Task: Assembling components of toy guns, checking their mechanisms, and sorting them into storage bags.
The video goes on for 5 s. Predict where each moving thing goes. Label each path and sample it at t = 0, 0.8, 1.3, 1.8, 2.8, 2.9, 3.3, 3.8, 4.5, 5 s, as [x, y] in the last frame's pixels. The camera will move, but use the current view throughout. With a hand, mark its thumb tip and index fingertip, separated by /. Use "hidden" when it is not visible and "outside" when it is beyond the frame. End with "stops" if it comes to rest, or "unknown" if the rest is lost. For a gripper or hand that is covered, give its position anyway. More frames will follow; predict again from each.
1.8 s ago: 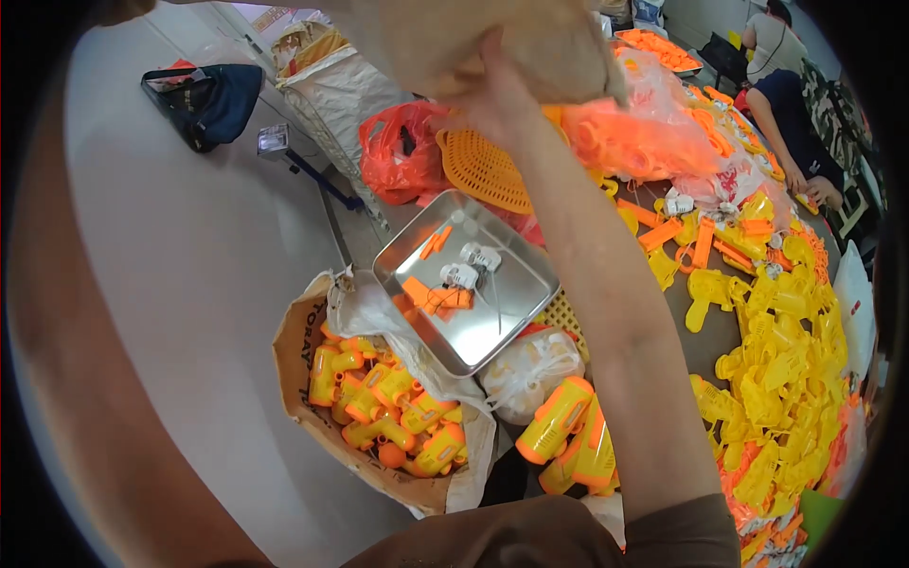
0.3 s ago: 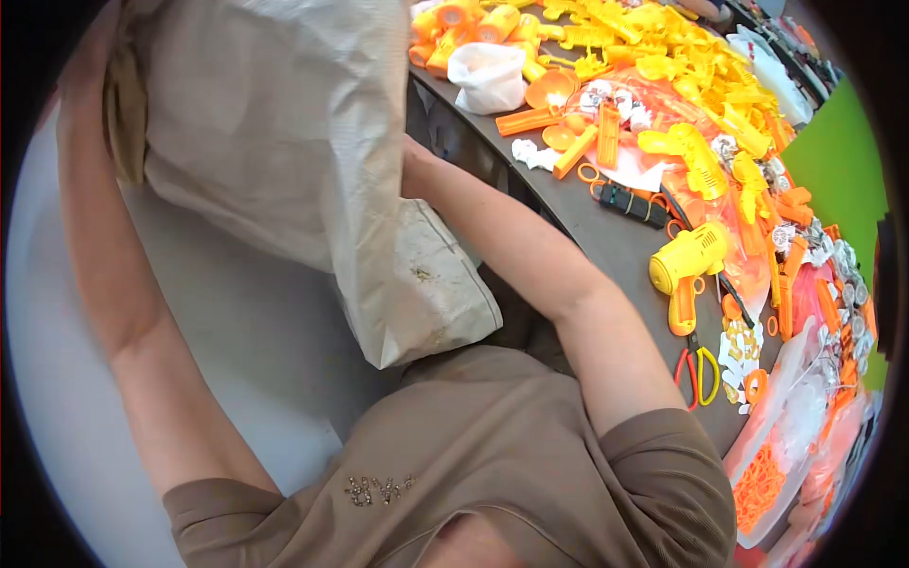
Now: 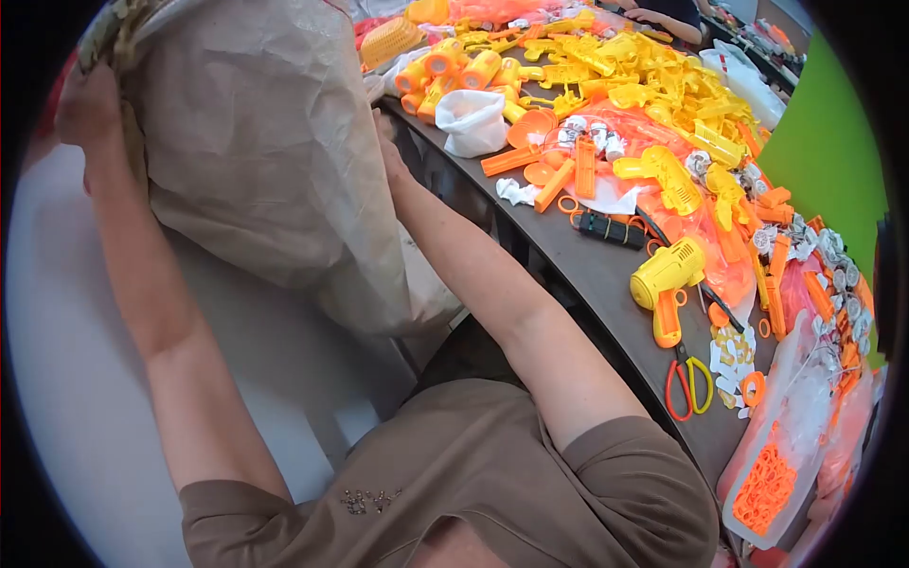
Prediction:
woven sack with khaki lining: [270, 156] [414, 278] [439, 309] [373, 238] [391, 239] stops
yellow and orange toy gun: [443, 60] [443, 60] [443, 60] [443, 60] [436, 42] [407, 59] [361, 228] [361, 228] hidden hidden
yellow and orange toy gun: [415, 72] [415, 72] [415, 72] [415, 72] [415, 72] [415, 72] [423, 64] [437, 61] [375, 259] hidden
yellow and orange toy gun: [438, 97] [438, 97] [438, 97] [438, 97] [438, 97] [438, 97] [438, 97] [438, 97] [445, 107] [395, 81]
right hand: [372, 112]/[337, 122] [491, 241]/[501, 234] [472, 289]/[477, 276] [461, 223]/[463, 211] [442, 56]/[448, 35] [422, 78]/[418, 53] [403, 97]/[397, 75] [418, 75]/[424, 64] [443, 102]/[428, 95] [407, 89]/[389, 63]

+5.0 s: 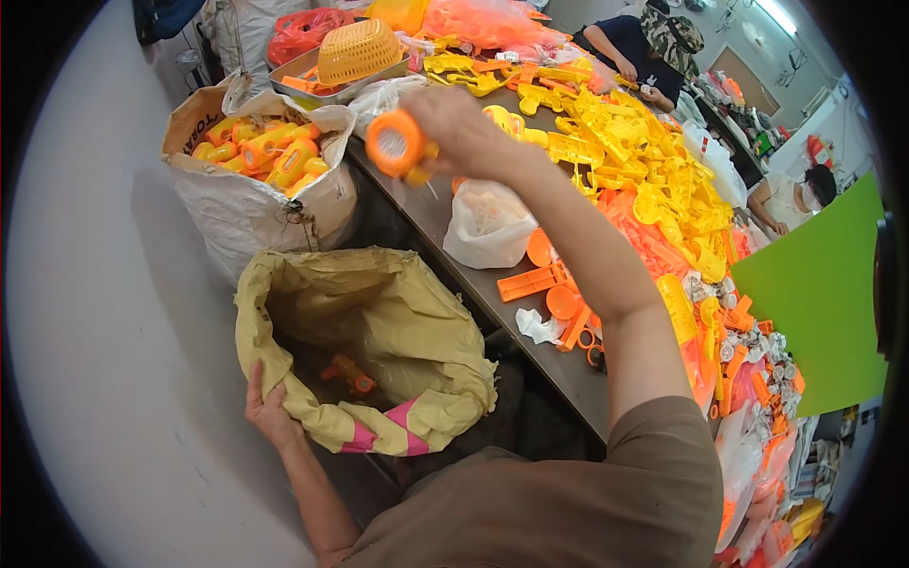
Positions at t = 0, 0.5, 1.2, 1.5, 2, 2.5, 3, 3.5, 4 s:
yellow and orange toy gun: [402, 156] [402, 156] [414, 138] [418, 142] [407, 163] [371, 359] hidden hidden hidden
yellow and orange toy gun: [508, 178] [508, 178] [508, 178] [508, 178] [508, 178] [508, 178] [496, 172] [355, 333] hidden
right hand: [418, 162]/[401, 116] [482, 143]/[511, 121] [374, 179]/[393, 147] [394, 166]/[400, 144] [415, 151]/[420, 143] [365, 336]/[351, 315] [517, 193]/[538, 162] [418, 280]/[403, 237] [504, 162]/[501, 137]

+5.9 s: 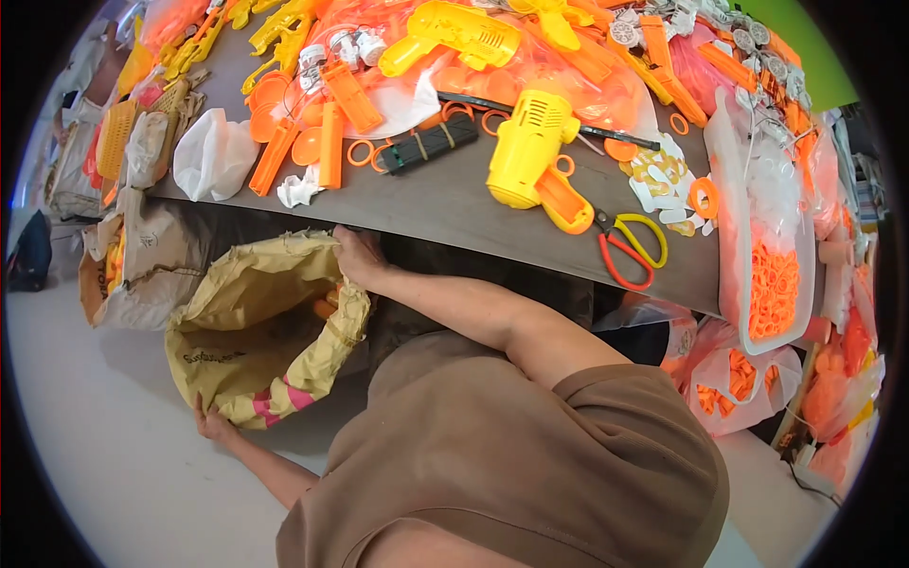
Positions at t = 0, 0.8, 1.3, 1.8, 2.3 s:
yellow toy gun with open orange grip: [531, 149] [531, 149] [515, 228] [503, 238] [490, 216]
left hand: [216, 407]/[196, 390] [493, 173]/[457, 131] [492, 267]/[485, 192] [432, 234]/[420, 170] [314, 160]/[317, 146]
right hand: [337, 247]/[337, 240] [560, 225]/[581, 183] [615, 276]/[642, 190] [569, 247]/[562, 207] [565, 212]/[546, 182]

